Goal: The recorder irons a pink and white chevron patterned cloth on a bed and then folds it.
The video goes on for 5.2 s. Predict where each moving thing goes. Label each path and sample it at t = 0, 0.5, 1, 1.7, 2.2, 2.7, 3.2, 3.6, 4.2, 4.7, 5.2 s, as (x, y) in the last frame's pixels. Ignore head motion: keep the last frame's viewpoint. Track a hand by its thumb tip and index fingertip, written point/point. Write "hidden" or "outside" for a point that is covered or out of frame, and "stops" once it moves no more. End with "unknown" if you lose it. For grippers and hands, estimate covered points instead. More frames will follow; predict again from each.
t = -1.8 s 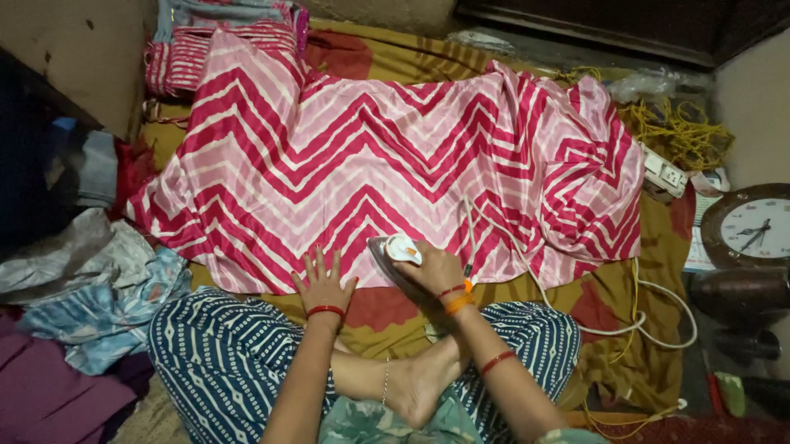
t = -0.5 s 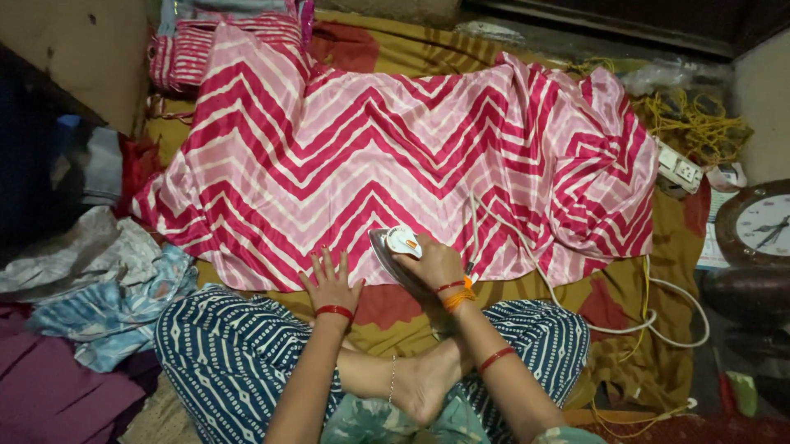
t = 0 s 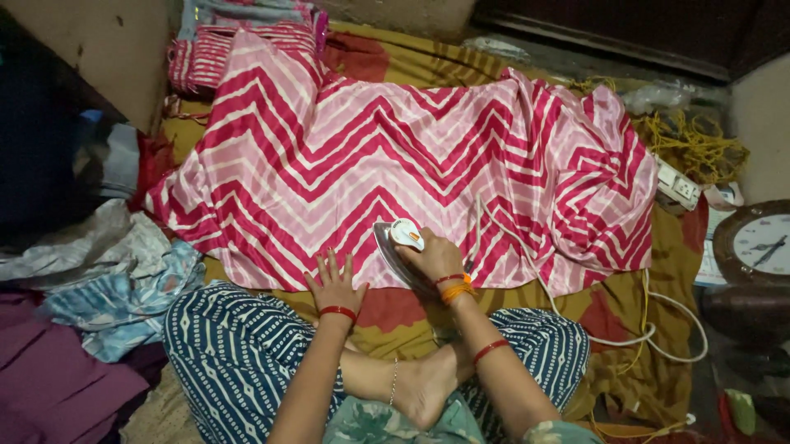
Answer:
white and orange electric iron: (409, 253) (407, 261) (402, 265) (384, 243) (370, 274) (372, 259) (381, 253) (390, 249) (405, 240) (411, 239) (416, 235)
left hand: (366, 283)/(348, 252) (369, 283)/(349, 252) (355, 278)/(334, 244) (327, 278)/(299, 237) stops
right hand: (396, 248)/(422, 240) (397, 258)/(417, 245) (394, 268)/(409, 251) (373, 241)/(393, 228) (363, 279)/(376, 262) (363, 261)/(380, 243) (373, 253)/(392, 238) (381, 246)/(403, 238) (397, 235)/(422, 227) (401, 232)/(426, 220) (406, 227)/(431, 221)

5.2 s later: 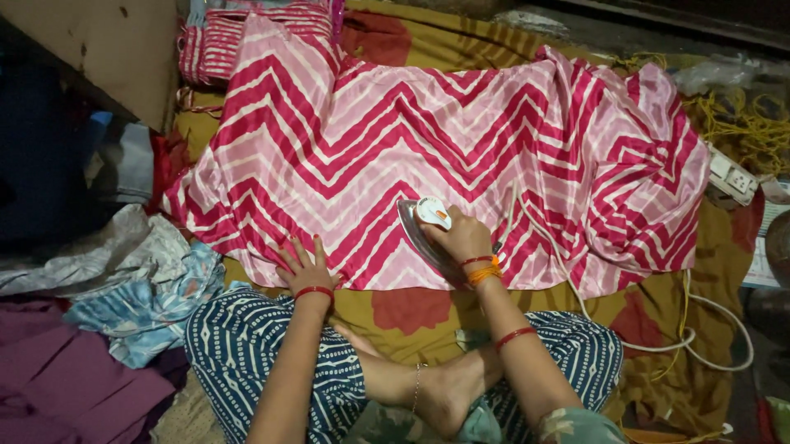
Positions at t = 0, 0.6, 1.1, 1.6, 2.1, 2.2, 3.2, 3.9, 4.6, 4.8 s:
white and orange electric iron: (432, 234) (437, 239) (440, 240) (440, 238) (440, 236) (441, 236) (443, 203) (467, 254) (495, 259) (504, 262)
left hand: (343, 276)/(315, 236) (343, 277)/(315, 237) (342, 279)/(315, 238) (343, 280)/(314, 238) (342, 278)/(315, 238) (343, 277)/(315, 238) (347, 274)/(316, 236) (367, 285)/(356, 246) (371, 299)/(366, 257) (366, 293)/(363, 261)
right hand: (422, 226)/(448, 218) (427, 232)/(454, 225) (429, 231)/(456, 225) (430, 230)/(456, 223) (430, 228)/(457, 221) (428, 227)/(457, 223) (430, 195)/(456, 189) (456, 249)/(480, 246) (481, 255)/(504, 242) (487, 257)/(508, 241)

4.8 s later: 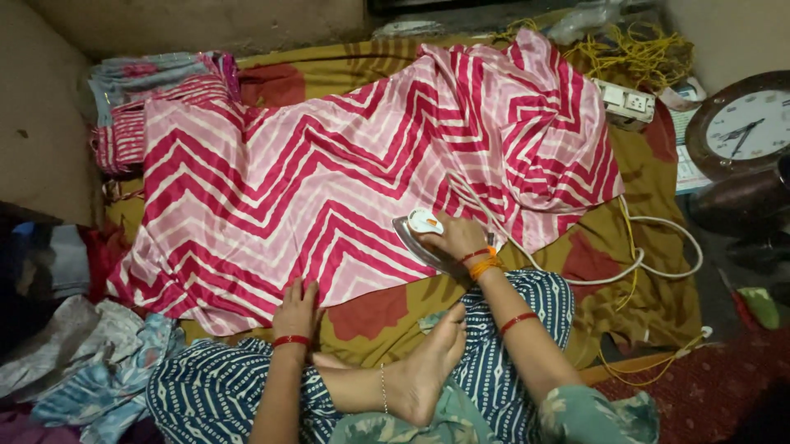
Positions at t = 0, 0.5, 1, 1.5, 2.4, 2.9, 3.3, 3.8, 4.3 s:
white and orange electric iron: (431, 238) (451, 248) (493, 222) (615, 244) (606, 253) stops
pink and white chevron cloth: (368, 187) (368, 187) (368, 187) (364, 178) (361, 190) (343, 184) (331, 183) (353, 175) (381, 146)
left hand: (324, 309)/(312, 280) (320, 306)/(311, 294) (320, 308)/(315, 288) (308, 300)/(305, 299) (319, 299)/(313, 295) (340, 293)/(332, 285) (340, 291)/(332, 286) (273, 283)/(270, 265) (194, 236)/(182, 233)
right hand: (420, 238)/(438, 218) (446, 245)/(444, 230) (508, 224)/(509, 212) (620, 257)/(635, 252) (630, 302)/(648, 302) (350, 297)/(341, 270) (345, 294)/(336, 272) (398, 239)/(397, 231) (424, 138)/(427, 139)

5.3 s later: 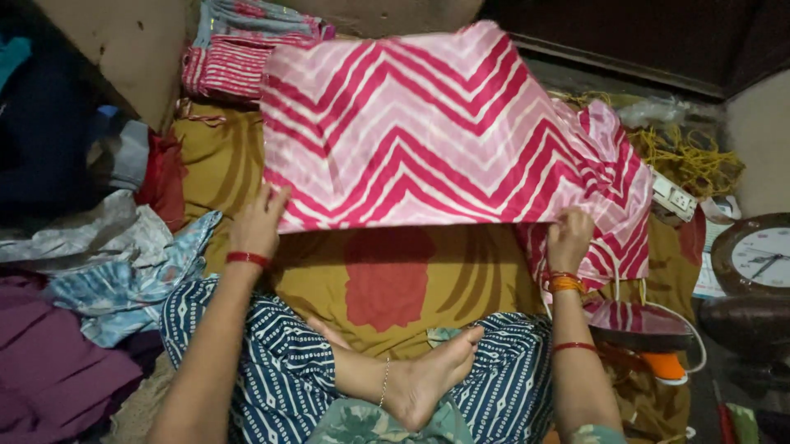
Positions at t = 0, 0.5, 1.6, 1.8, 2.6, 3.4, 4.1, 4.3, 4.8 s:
pink and white chevron cloth: (438, 148) (467, 203) (469, 197) (468, 196) (449, 162) (464, 171) (455, 191) stops
left hand: (270, 214)/(286, 188) (307, 286)/(314, 269) (301, 167)/(304, 159) (295, 136)/(283, 122) (347, 139)/(339, 118) (351, 175)/(334, 151) (389, 217)/(369, 194) (379, 259)/(358, 237) (372, 269)/(349, 246)
right hand: (556, 220)/(557, 217) (546, 283)/(551, 278) (487, 188)/(490, 183) (471, 142)/(476, 130) (439, 110)/(447, 93) (367, 224)/(371, 189) (407, 252)/(416, 213) (467, 236)/(488, 212) (499, 255)/(519, 233)

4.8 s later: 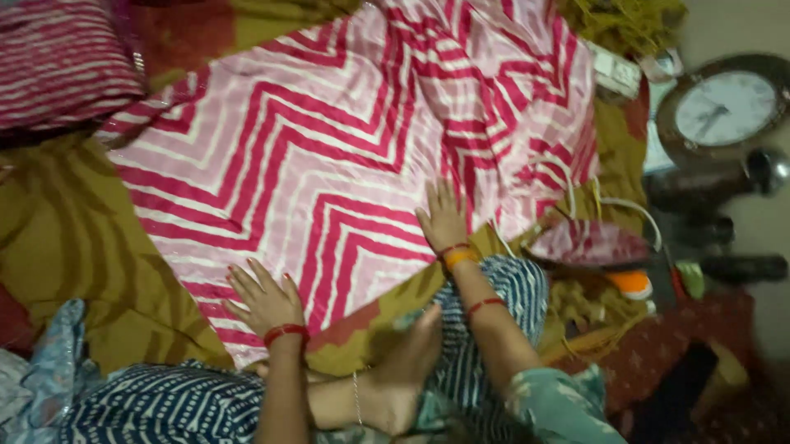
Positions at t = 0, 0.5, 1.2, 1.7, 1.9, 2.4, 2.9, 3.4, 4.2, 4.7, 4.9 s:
white and orange electric iron: (595, 255) (595, 255) (532, 212) (346, 238) (331, 247) (314, 202) (300, 258) (301, 288) (271, 296) (247, 265) (253, 303)
left hand: (284, 278)/(247, 262) (306, 301)/(284, 271) (307, 301)/(279, 263) (310, 303)/(279, 264) (308, 298)/(278, 261) (302, 308)/(267, 257) (272, 314)/(226, 264) (257, 324)/(207, 273) (220, 309)/(210, 267) (222, 301)/(211, 266) (210, 293)/(189, 265)
right hand: (416, 211)/(430, 180) (554, 287)/(566, 285) (564, 213)/(567, 213) (356, 233)/(352, 216) (326, 250)/(334, 218) (295, 197)/(319, 178) (282, 268)/(300, 238) (289, 297)/(297, 265) (260, 301)/(276, 271) (228, 264)/(253, 239) (242, 312)/(255, 278)

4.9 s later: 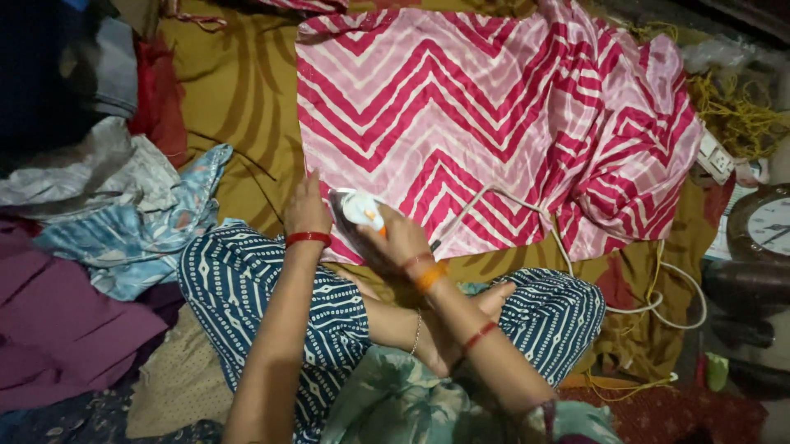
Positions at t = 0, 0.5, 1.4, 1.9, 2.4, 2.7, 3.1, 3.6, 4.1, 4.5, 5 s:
white and orange electric iron: (367, 226) (352, 204) (359, 190) (363, 221) (385, 209) (383, 217) (404, 185) (420, 208) (451, 221) (480, 196) (493, 227)
left hand: (322, 204)/(318, 173) (309, 192)/(303, 162) (314, 189)/(311, 162) (318, 188)/(321, 170) (331, 196)/(335, 178) (339, 196)/(341, 179) (338, 200)/(342, 187) (348, 215)/(345, 180) (352, 227)/(349, 184) (353, 236)/(353, 193) (361, 238)/(362, 195)
right hand: (360, 227)/(378, 206) (343, 194)/(364, 181) (351, 179)/(373, 171) (356, 215)/(376, 203) (377, 198)/(398, 192) (379, 209)/(397, 199) (398, 171)/(418, 170) (416, 193)/(436, 193) (449, 206)/(467, 206) (480, 178)/(499, 180) (494, 214)/(512, 217)

